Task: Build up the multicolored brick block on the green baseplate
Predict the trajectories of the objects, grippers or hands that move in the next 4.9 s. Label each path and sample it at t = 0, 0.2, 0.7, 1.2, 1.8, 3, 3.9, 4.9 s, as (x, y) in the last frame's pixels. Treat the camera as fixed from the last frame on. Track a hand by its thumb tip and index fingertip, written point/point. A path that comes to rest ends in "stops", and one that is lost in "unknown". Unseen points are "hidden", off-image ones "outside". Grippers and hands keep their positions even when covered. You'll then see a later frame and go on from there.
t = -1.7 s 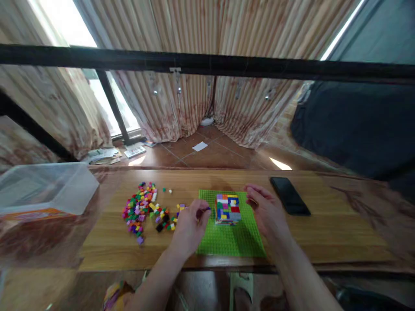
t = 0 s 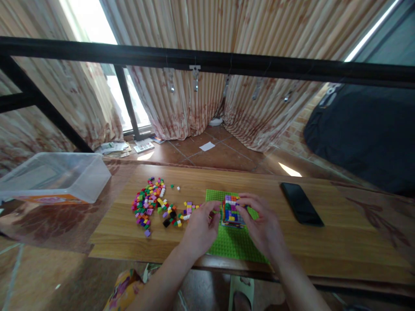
long white brick: (186, 217) (186, 217) (186, 217) (186, 217) (186, 217) (203, 205) (226, 210) (228, 212)
left hand: (217, 216)/(224, 209) (219, 218)/(228, 207) (222, 221)/(231, 208) (222, 223)/(231, 208) (223, 223)/(231, 209) (204, 209)/(202, 213) (224, 213)/(230, 206) (227, 211)/(226, 204)
right hand: (240, 207)/(236, 205) (236, 206)/(234, 204) (232, 206)/(232, 204) (231, 205)/(234, 202) (231, 206)/(233, 201) (248, 196)/(249, 194) (231, 211)/(225, 206) (228, 219)/(230, 219)

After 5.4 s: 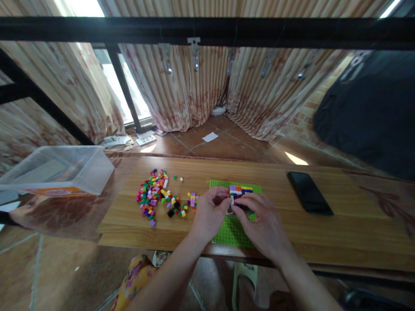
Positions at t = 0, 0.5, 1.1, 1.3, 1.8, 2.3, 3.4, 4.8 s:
left hand: (231, 200)/(231, 194) (232, 199)/(230, 194) (234, 199)/(233, 194) (233, 199)/(231, 194) (233, 198)/(233, 196) (238, 205)/(232, 198) (215, 196)/(218, 194) (203, 203)/(207, 205)
right hand: (233, 207)/(233, 205) (234, 204)/(233, 205) (235, 203)/(234, 208) (235, 203)/(234, 209) (238, 201)/(235, 208) (244, 197)/(240, 203) (239, 199)/(234, 201) (209, 219)/(205, 225)

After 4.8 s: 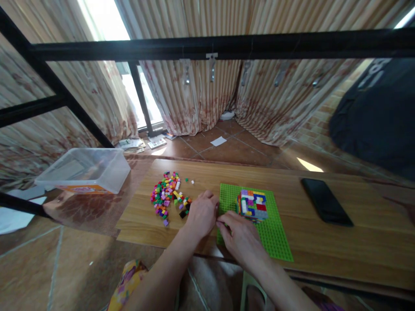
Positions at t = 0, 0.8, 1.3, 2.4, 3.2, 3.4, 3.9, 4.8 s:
small white brick: hidden hidden (238, 201) (255, 197) (252, 199) hidden hidden (247, 197)
left hand: (214, 205)/(218, 208) (216, 205)/(219, 207) (235, 202)/(234, 201) (239, 208)/(243, 208) (241, 212)/(247, 209) stops
right hand: (220, 222)/(216, 228) (223, 219)/(218, 225) (238, 208)/(232, 203) (254, 199)/(249, 198) (250, 197)/(252, 194) (249, 197)/(252, 193) (248, 198)/(251, 194) (256, 189)/(253, 188)

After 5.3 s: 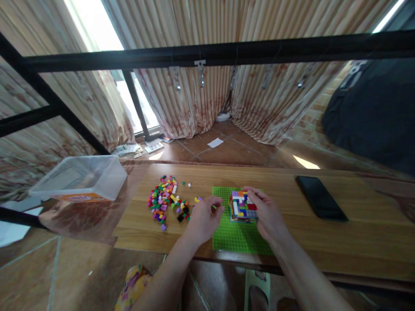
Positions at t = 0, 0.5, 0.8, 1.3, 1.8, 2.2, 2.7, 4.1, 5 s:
small white brick: (189, 185) (189, 185) (188, 185) (203, 189) (224, 196) (227, 196) (235, 198) stops
left hand: (221, 208)/(226, 205) (188, 199)/(193, 195) (186, 190)/(190, 183) (192, 186)/(194, 187) (225, 197)/(225, 192) (231, 201)/(230, 194) (222, 199)/(223, 196) (224, 202)/(231, 199) (204, 196)/(211, 196)
right hand: (247, 190)/(245, 190) (242, 187)/(238, 187) (241, 185)/(237, 187) (251, 185)/(246, 187) (236, 198)/(229, 192) (230, 203)/(225, 200) (237, 199)/(233, 197) (238, 199)/(234, 200) (249, 197)/(241, 195)

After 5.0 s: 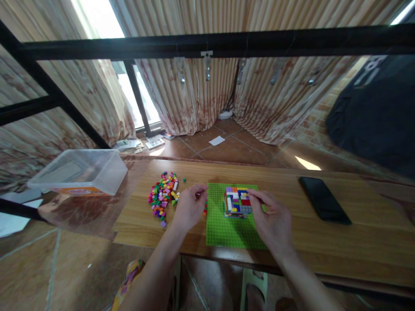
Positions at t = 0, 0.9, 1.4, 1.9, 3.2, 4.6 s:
small pink brick: hidden hidden (218, 187) (235, 210) (234, 201) (233, 201)
left hand: (205, 194)/(212, 194) (204, 196)/(207, 199) (221, 189)/(220, 183) (240, 206)/(236, 195) (226, 203)/(233, 202) (203, 202)/(210, 203)
right hand: (252, 196)/(244, 194) (251, 197)/(244, 194) (254, 195)/(248, 191) (237, 210)/(231, 206) (234, 200)/(232, 201) (256, 193)/(252, 194)

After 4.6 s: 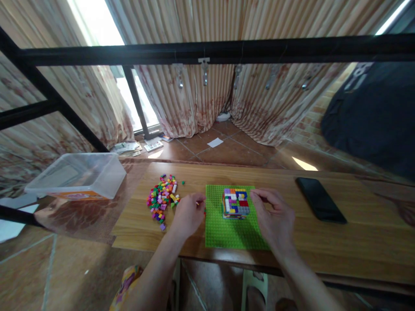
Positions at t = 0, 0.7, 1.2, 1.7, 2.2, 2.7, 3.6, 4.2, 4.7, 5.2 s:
small pink brick: hidden hidden hidden (207, 204) (223, 208) (228, 211) (239, 199) (233, 200) stops
left hand: (202, 204)/(209, 205) (198, 211)/(205, 212) (196, 209)/(200, 211) (208, 206)/(212, 209) (228, 213)/(226, 212) (232, 212)/(228, 217) (229, 208)/(227, 211) stops
right hand: (255, 194)/(250, 195) (249, 196)/(246, 197) (247, 197)/(244, 198) (243, 199)/(239, 200) (226, 214)/(219, 208) (230, 214)/(225, 212) (242, 200)/(238, 200) (236, 201)/(235, 200) stops

